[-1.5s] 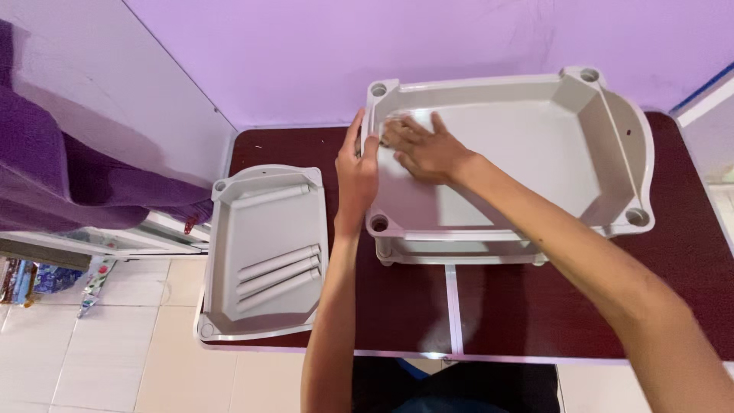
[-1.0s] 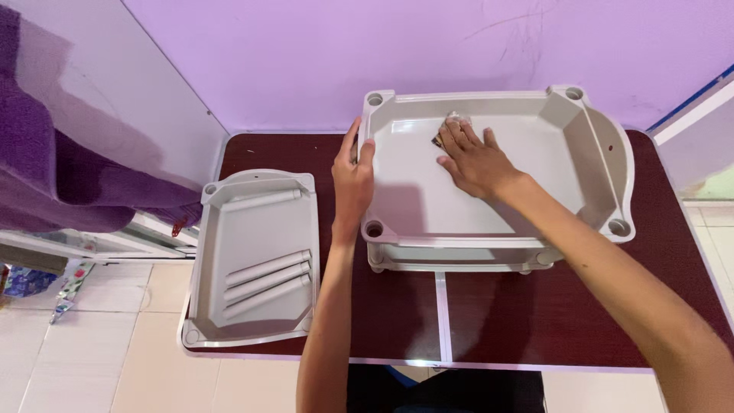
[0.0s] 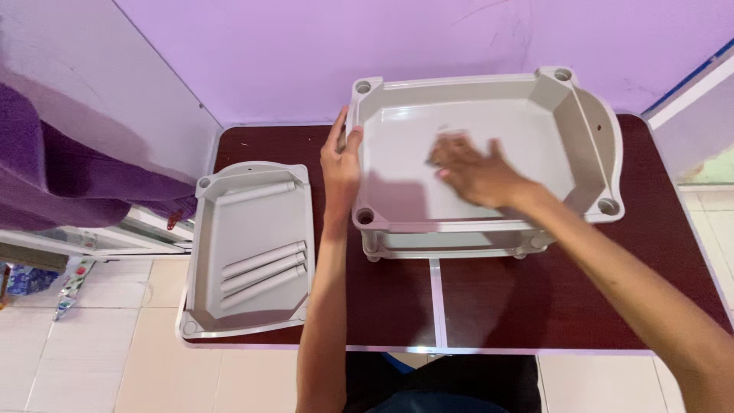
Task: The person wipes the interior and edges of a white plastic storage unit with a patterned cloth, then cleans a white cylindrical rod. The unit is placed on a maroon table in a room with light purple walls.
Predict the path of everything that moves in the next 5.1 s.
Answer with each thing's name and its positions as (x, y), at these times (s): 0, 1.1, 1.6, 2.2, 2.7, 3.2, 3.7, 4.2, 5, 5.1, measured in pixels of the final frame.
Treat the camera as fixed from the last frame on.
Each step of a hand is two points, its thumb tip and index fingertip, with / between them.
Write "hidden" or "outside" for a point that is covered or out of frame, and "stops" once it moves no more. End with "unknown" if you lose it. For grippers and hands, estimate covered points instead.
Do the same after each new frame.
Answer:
small patterned cloth: (446, 149) (485, 144) (510, 148) (518, 140) (520, 134) (505, 127) (528, 119) (519, 127) (539, 184) (543, 203)
left hand: (355, 130)/(346, 106) (350, 128)/(337, 104) (429, 170)/(416, 129) (436, 190)/(420, 137) (435, 184)/(419, 137) (496, 168)/(498, 137) (521, 159)/(533, 116) (522, 151)/(521, 122) (539, 182)/(542, 176) (523, 210)/(541, 206)
right hand: (440, 174)/(433, 157) (472, 170)/(467, 142) (476, 176)/(489, 147) (488, 169)/(497, 139) (497, 156)/(502, 132) (602, 103)/(593, 96) (607, 107)/(586, 99) (604, 108)/(581, 102) (598, 108)/(582, 100) (598, 108)/(583, 100)

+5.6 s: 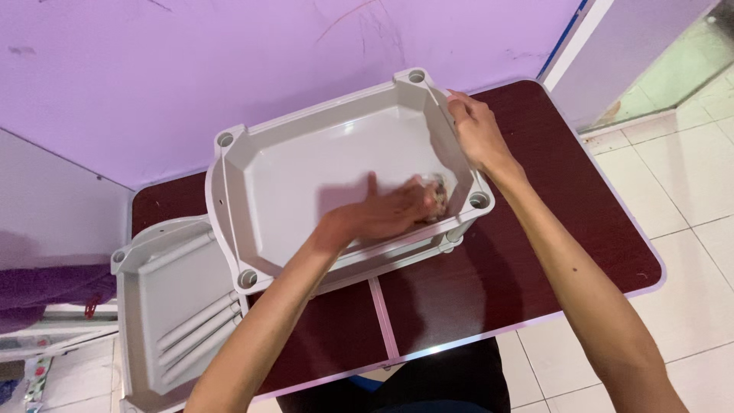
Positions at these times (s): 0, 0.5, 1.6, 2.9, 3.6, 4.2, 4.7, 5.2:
small patterned cloth: (431, 196) (436, 187) (410, 124) (403, 150) (410, 151) (438, 189) (437, 191) (352, 138)
left hand: (429, 206)/(437, 183) (426, 218)/(446, 207) (423, 143)/(418, 118) (458, 178)/(417, 140) (443, 180)/(426, 144) (448, 196)/(453, 186) (460, 210)/(466, 190) (396, 160)/(373, 128)

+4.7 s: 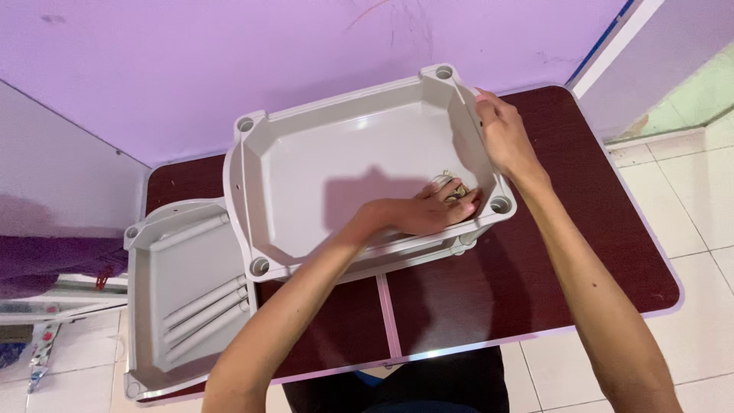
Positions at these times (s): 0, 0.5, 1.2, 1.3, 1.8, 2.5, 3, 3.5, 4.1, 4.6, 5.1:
small patterned cloth: (452, 190) (370, 130) (363, 133) (346, 140) (420, 122) (285, 166) (428, 155) (314, 145) (413, 162) (374, 165) (406, 127)
left hand: (474, 211)/(481, 192) (412, 156)/(392, 121) (409, 156)/(382, 122) (402, 159)/(361, 124) (455, 150)/(445, 118) (349, 165)/(287, 151) (459, 176)/(446, 143) (384, 151)/(323, 128) (405, 172)/(415, 142) (257, 146)/(220, 115) (251, 152)/(233, 135)
right hand: (483, 101)/(472, 89) (485, 100)/(478, 90) (483, 99)/(478, 86) (483, 98)/(478, 85) (483, 100)/(476, 86) (474, 103)/(468, 89) (484, 101)/(474, 89) (479, 102)/(475, 85) (470, 113)/(471, 85) (371, 183)/(375, 173) (392, 151)/(408, 126)

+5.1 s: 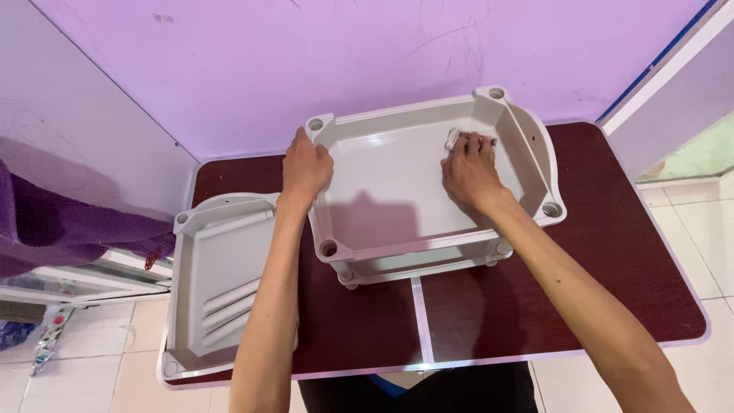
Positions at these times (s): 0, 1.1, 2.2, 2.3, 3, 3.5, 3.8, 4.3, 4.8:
small patterned cloth: (461, 141) (349, 114) (391, 110) (419, 106) (465, 95) (474, 98) (402, 110) (442, 104) (441, 101)
left hand: (320, 150)/(303, 134) (319, 148)/(311, 117) (319, 152)/(324, 118) (320, 151)/(323, 117) (324, 149)/(331, 115) (342, 155)/(328, 121) (312, 148)/(298, 114) (327, 140)/(302, 114) (310, 138)/(298, 117)
right hand: (446, 162)/(463, 141) (341, 133)/(336, 121) (384, 122)/(382, 120) (417, 114)/(415, 115) (461, 109)/(450, 103) (468, 116)/(465, 111) (417, 114)/(409, 106) (436, 122)/(440, 107) (437, 117)/(436, 93)

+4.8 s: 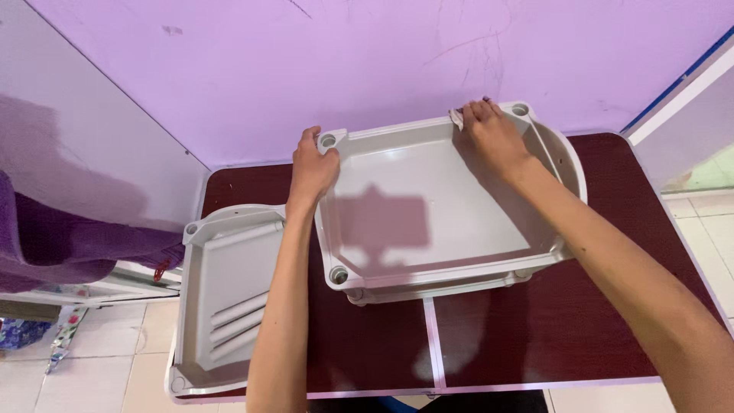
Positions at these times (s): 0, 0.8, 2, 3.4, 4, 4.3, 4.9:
small patterned cloth: (467, 114) (395, 132) (345, 132) (376, 147) (374, 150) (405, 145) (475, 139)
left hand: (328, 150)/(316, 127) (320, 154)/(317, 139) (318, 159)/(318, 139) (317, 158)/(317, 140) (325, 160)/(326, 141) (330, 164)/(330, 145) (329, 163)/(327, 137)
right hand: (463, 129)/(463, 105) (412, 133)/(398, 126) (348, 132)/(343, 126) (380, 156)/(381, 150) (383, 157)/(380, 149) (408, 152)/(408, 146) (477, 141)/(473, 136)

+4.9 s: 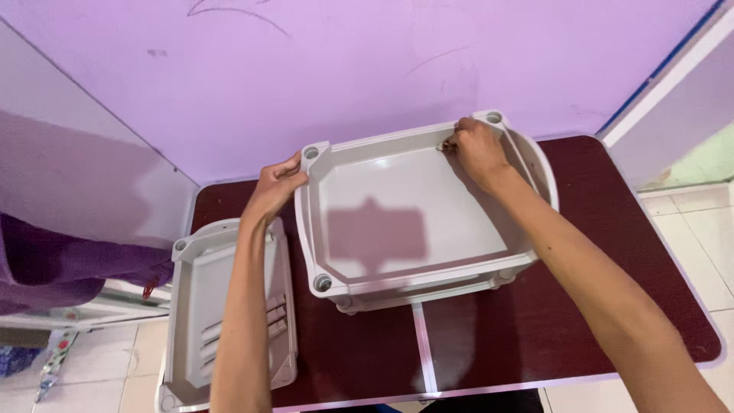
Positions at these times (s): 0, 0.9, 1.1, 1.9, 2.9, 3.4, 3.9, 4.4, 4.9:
small patterned cloth: (450, 145) (441, 143) (429, 143) (480, 128) (494, 120) (504, 132) (524, 153) (530, 172) (539, 203)
left hand: (309, 173)/(308, 148) (372, 174)/(377, 131) (387, 172)/(377, 129) (410, 186)/(390, 130) (408, 187)/(391, 131) (442, 192)/(428, 139) (498, 227)/(484, 173) (497, 222)/(486, 174) (494, 217)/(505, 185)
right hand: (452, 147)/(448, 142) (439, 148)/(440, 140) (435, 149)/(437, 140) (486, 146)/(486, 136) (504, 122)/(498, 117) (522, 130)/(510, 123) (547, 157)/(533, 144) (551, 181)/(543, 169) (554, 210)/(553, 191)

